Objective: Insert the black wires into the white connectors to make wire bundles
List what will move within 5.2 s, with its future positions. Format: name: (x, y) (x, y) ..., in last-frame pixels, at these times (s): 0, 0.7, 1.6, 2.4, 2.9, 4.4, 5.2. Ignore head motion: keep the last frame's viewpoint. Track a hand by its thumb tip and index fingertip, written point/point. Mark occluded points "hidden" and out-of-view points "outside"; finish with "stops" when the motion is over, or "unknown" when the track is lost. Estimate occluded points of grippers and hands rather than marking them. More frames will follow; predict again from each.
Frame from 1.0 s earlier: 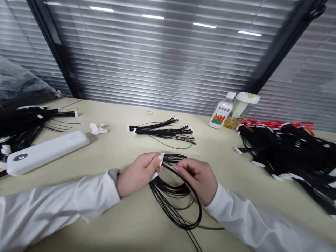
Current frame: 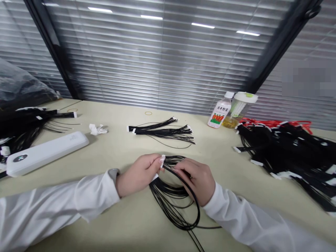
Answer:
black wire bundle with white connectors at both ends: (175, 192) (175, 191) (176, 192) (176, 192) (177, 194) (172, 174) (175, 179)
left hand: (165, 159)/(160, 172) (164, 157)/(159, 170) (166, 159)/(160, 173) (167, 159)/(161, 173) (167, 160)/(160, 174) (159, 148)/(154, 163) (160, 151)/(158, 165)
right hand: (177, 169)/(174, 173) (178, 169)/(176, 174) (177, 168)/(175, 173) (176, 170)/(175, 175) (176, 171)/(174, 177) (166, 180)/(171, 190) (207, 136)/(203, 121)

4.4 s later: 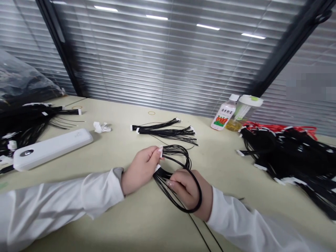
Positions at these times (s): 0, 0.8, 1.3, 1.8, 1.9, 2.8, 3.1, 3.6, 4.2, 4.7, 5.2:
black wire bundle with white connectors at both ends: (176, 175) (179, 180) (177, 185) (178, 189) (179, 190) (178, 194) (177, 189) (173, 167) (174, 160) (176, 176) (179, 196)
left hand: (164, 148)/(158, 163) (164, 152)/(161, 165) (166, 152)/(162, 167) (167, 155)/(161, 169) (167, 156)/(163, 170) (169, 160)/(164, 173) (167, 156)/(161, 168) (155, 143)/(156, 155) (153, 141)/(156, 153) (159, 147)/(157, 162) (167, 160)/(160, 175)
right hand: (170, 181)/(174, 191) (214, 139)/(210, 124) (182, 158)/(183, 163) (178, 163)/(181, 174) (178, 163)/(181, 174) (177, 168)/(177, 173) (174, 170)/(177, 167) (178, 181)/(185, 191) (197, 158)/(198, 160) (211, 154)/(215, 127) (181, 170)/(188, 181)

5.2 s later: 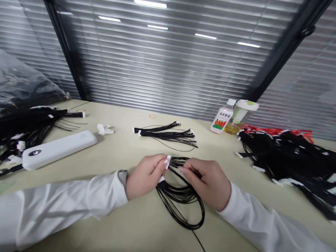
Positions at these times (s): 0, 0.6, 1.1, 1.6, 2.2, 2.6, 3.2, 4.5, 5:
black wire bundle with white connectors at both ends: (181, 193) (181, 196) (181, 200) (177, 177) (177, 175) (178, 177) (179, 189) (178, 195) (176, 198)
left hand: (169, 159)/(163, 174) (170, 161)/(163, 174) (172, 164)/(164, 177) (163, 148)/(161, 162) (163, 147)/(161, 161) (163, 148)/(162, 162) (166, 154)/(163, 169) (169, 157)/(163, 172) (170, 159)/(164, 172)
right hand: (182, 169)/(190, 179) (184, 173)/(184, 179) (182, 174)/(181, 179) (181, 183)/(195, 184) (206, 175)/(203, 177) (224, 142)/(222, 123) (181, 163)/(189, 175) (180, 169)/(186, 180) (177, 170)/(184, 184)

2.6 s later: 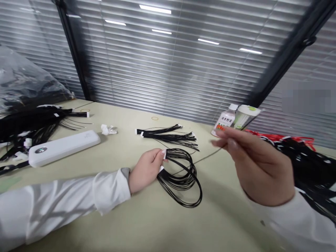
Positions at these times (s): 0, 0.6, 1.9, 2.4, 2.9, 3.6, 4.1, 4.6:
black wire bundle with white connectors at both ends: (181, 179) (181, 192) (180, 197) (178, 200) stops
left hand: (166, 150)/(165, 164) (169, 156)/(165, 171) (171, 159)/(165, 173) (172, 161)/(166, 173) stops
right hand: (227, 147)/(226, 128) (183, 165)/(191, 178) (183, 171)/(188, 183) (179, 172)/(185, 186) (179, 173)/(184, 186) (177, 172)/(183, 184) (179, 170)/(186, 184) (180, 169)/(185, 183)

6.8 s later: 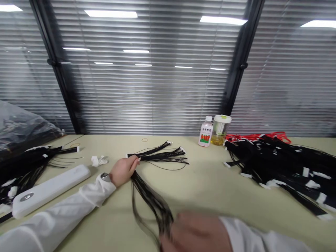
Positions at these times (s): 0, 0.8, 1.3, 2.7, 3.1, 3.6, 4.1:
black wire bundle with white connectors at both ends: (153, 202) (269, 128) (260, 155) (253, 159) (246, 159) hidden hidden
left hand: (139, 161)/(138, 166) (141, 167)/(139, 172) (136, 172)/(140, 175) (139, 169)/(141, 171) (140, 168)/(142, 170) (137, 160)/(134, 158) (141, 162)/(141, 158)
right hand: (171, 243)/(168, 237) (316, 97)/(315, 97) (276, 145)/(282, 148) (260, 166)/(252, 160) (242, 173)/(239, 167) (212, 188)/(204, 183) (213, 187)/(207, 181)

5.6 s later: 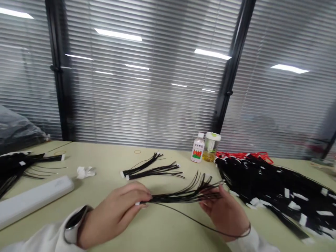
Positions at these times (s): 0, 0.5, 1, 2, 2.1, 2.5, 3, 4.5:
black wire bundle with loose fanned ends: (181, 197) (179, 204) (173, 203) (162, 202) (155, 204) (164, 205) (168, 219) (170, 219)
left hand: (143, 203)/(154, 201) (147, 212)/(153, 210) unknown

